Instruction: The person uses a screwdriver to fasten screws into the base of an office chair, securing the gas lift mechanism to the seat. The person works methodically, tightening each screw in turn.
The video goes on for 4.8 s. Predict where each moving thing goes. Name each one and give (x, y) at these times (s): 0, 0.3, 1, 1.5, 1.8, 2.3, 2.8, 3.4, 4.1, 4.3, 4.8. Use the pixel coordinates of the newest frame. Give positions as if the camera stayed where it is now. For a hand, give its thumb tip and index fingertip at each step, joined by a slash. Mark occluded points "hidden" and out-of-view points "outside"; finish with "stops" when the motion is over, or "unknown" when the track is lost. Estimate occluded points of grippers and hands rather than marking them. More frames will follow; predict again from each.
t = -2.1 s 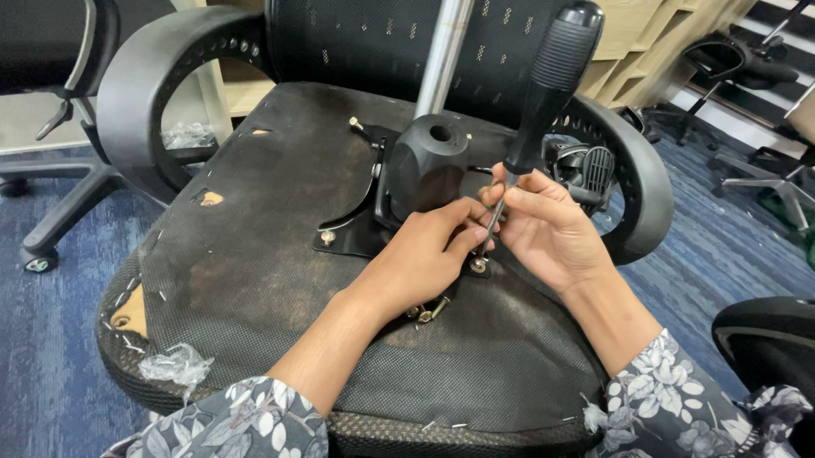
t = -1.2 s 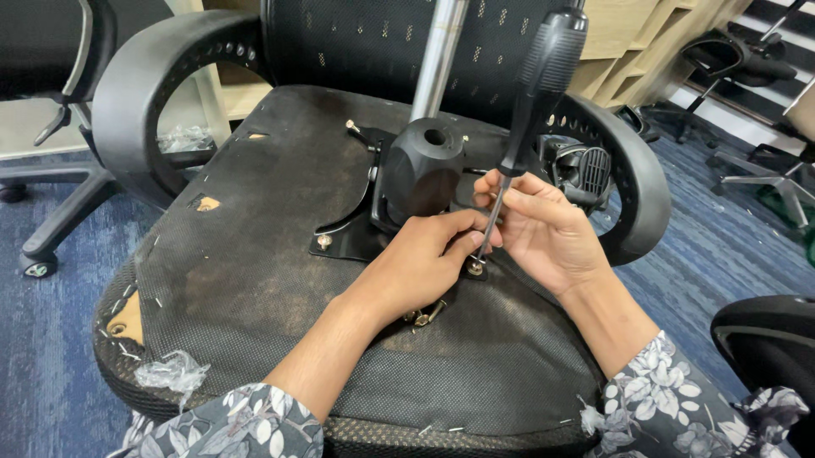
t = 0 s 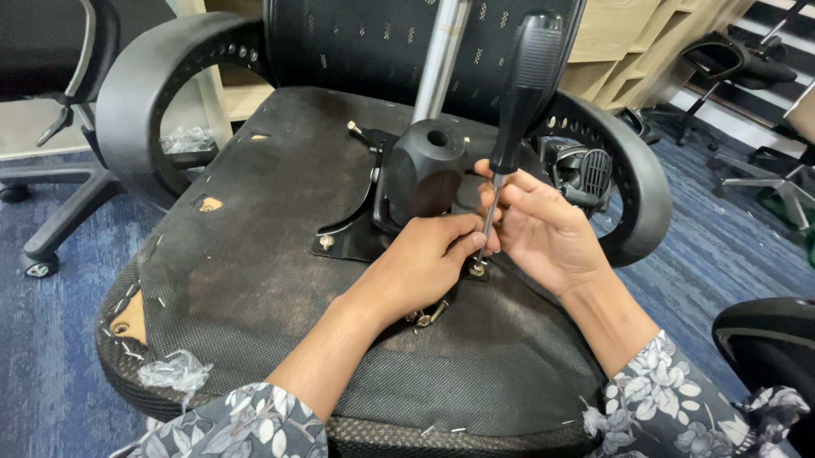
black-handled screwdriver: (512, 137) (518, 138) (535, 144) (535, 148) (541, 142) (534, 143) (527, 142) (524, 143) (528, 143) (513, 140) (514, 139)
left hand: (484, 236)/(488, 248) (484, 235)/(491, 234) (486, 234)/(491, 237) (489, 241)/(483, 242) (489, 237)/(488, 234) (490, 242)/(492, 237) (489, 244)/(488, 237) (484, 241)/(490, 232) (486, 240)/(489, 232) stops
right hand: (517, 189)/(484, 171) (506, 197)/(497, 180) (498, 206)/(515, 200) (525, 187)/(497, 162) (521, 185)/(487, 148) (516, 189)/(496, 158) (516, 185)/(484, 156) (515, 193)/(493, 167) (507, 196)/(501, 186) (525, 186)/(490, 179) (510, 193)/(495, 183)

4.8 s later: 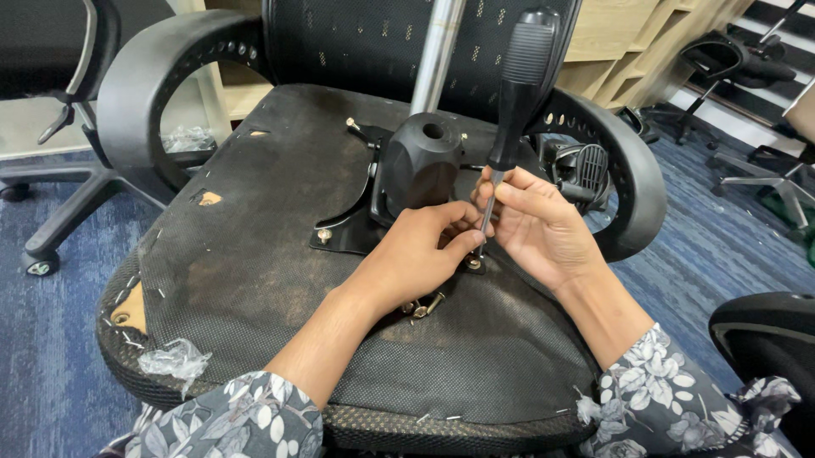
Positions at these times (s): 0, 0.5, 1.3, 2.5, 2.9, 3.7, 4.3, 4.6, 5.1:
black-handled screwdriver: (508, 135) (518, 135) (527, 139) (529, 135) (529, 137) (530, 140) stops

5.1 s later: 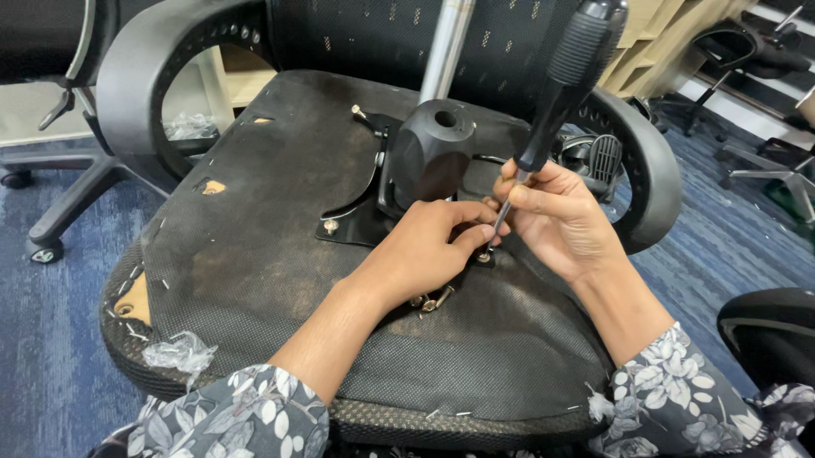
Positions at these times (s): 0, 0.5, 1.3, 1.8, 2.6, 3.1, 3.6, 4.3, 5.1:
black-handled screwdriver: (542, 132) (549, 130) (540, 124) (535, 126) (537, 127) (550, 132) (551, 141) (563, 146) (538, 130)
right hand: (519, 192)/(511, 174) (513, 193)/(517, 174) (528, 182)/(502, 160) (527, 181)/(496, 158) (525, 182)/(499, 166) (529, 187)/(504, 165) (523, 195)/(510, 191) (515, 200)/(526, 191) (520, 192)/(519, 186)

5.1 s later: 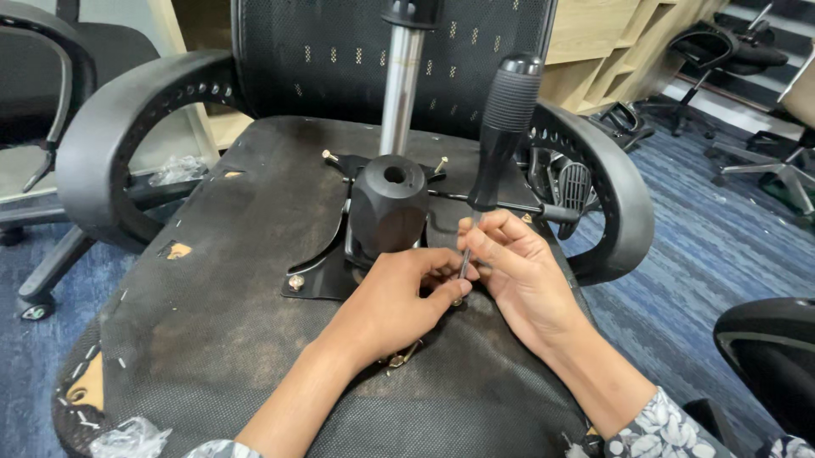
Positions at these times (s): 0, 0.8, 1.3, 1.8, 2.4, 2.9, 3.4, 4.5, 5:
black-handled screwdriver: (490, 174) (490, 172) (493, 173) (452, 220) (441, 240) (496, 182) (488, 179) (489, 183) (492, 188)
left hand: (466, 283)/(466, 276) (461, 280)/(461, 273) (454, 285)/(458, 277) (449, 274)/(457, 270) (448, 271)/(459, 285) (440, 274)/(467, 260) (453, 277)/(461, 271) (452, 282)/(463, 275) (459, 294)/(462, 286)
right hand: (480, 235)/(478, 229) (477, 232)/(470, 229) (483, 232)/(470, 227) (477, 235)/(463, 240) (471, 228)/(455, 251) (492, 213)/(481, 186) (485, 217)/(478, 190) (468, 230)/(474, 210) (462, 235)/(472, 226)

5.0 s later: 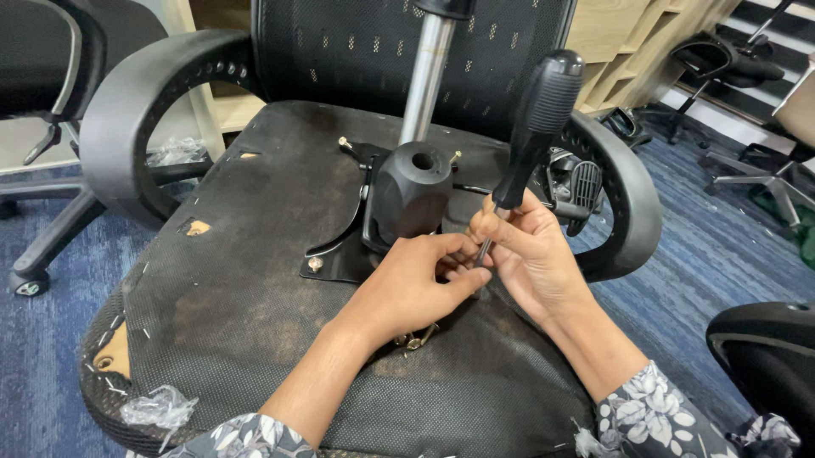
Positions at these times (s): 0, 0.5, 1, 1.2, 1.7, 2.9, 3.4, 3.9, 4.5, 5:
black-handled screwdriver: (518, 172) (503, 166) (530, 174) (539, 173) (517, 171) (522, 176) (525, 172) (521, 178) stops
left hand: (479, 274)/(480, 268) (479, 264)/(477, 266) (455, 273)/(483, 255) (452, 275)/(484, 254) (450, 267)/(481, 252) (449, 263)/(483, 260) (469, 264)/(486, 260) (468, 266)/(485, 261) (457, 263)/(482, 262) (454, 265)/(481, 266)
right hand: (486, 217)/(496, 208) (522, 189)/(469, 174) (518, 208)/(512, 186) (517, 221)/(525, 194) (523, 197)/(501, 160) (534, 198)/(508, 173) (538, 195)/(505, 168) (535, 203)/(503, 170) (524, 210)/(501, 188) (530, 203)/(498, 174)

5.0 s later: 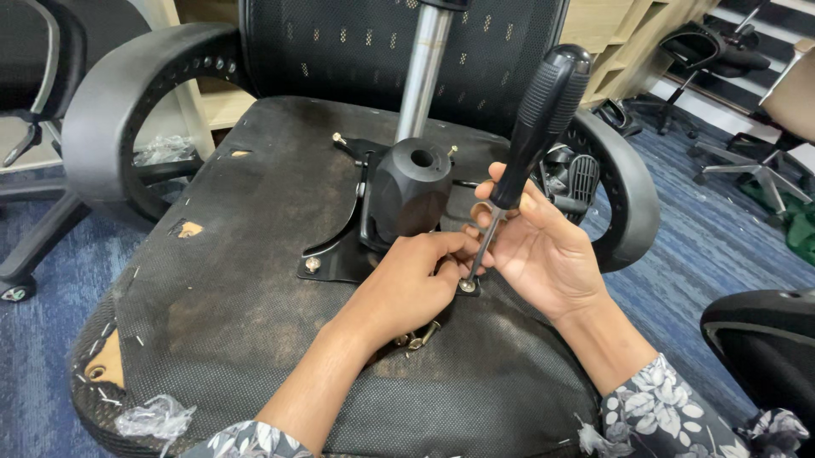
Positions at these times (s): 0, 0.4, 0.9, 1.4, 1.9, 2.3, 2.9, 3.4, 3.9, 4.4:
black-handled screwdriver: (517, 172) (523, 181) (519, 174) (526, 175) (530, 172) (527, 176) (530, 173) (548, 170) (539, 170) (548, 165)
left hand: (453, 264)/(481, 264) (452, 263)/(480, 263) (454, 263)/(479, 263) (462, 265)/(481, 260) (474, 272)/(483, 263) (478, 270)/(480, 267) (479, 271)/(485, 267) (482, 271)/(488, 264) (491, 270)/(484, 269) (481, 250)/(490, 253)
right hand: (530, 199)/(497, 170) (528, 213)/(499, 187) (529, 198)/(495, 173) (535, 199)/(508, 167) (539, 203)/(508, 170) (533, 206)/(501, 181) (536, 202)/(505, 184) (551, 188)/(532, 183) (554, 182)/(514, 161) (564, 173)/(532, 142)

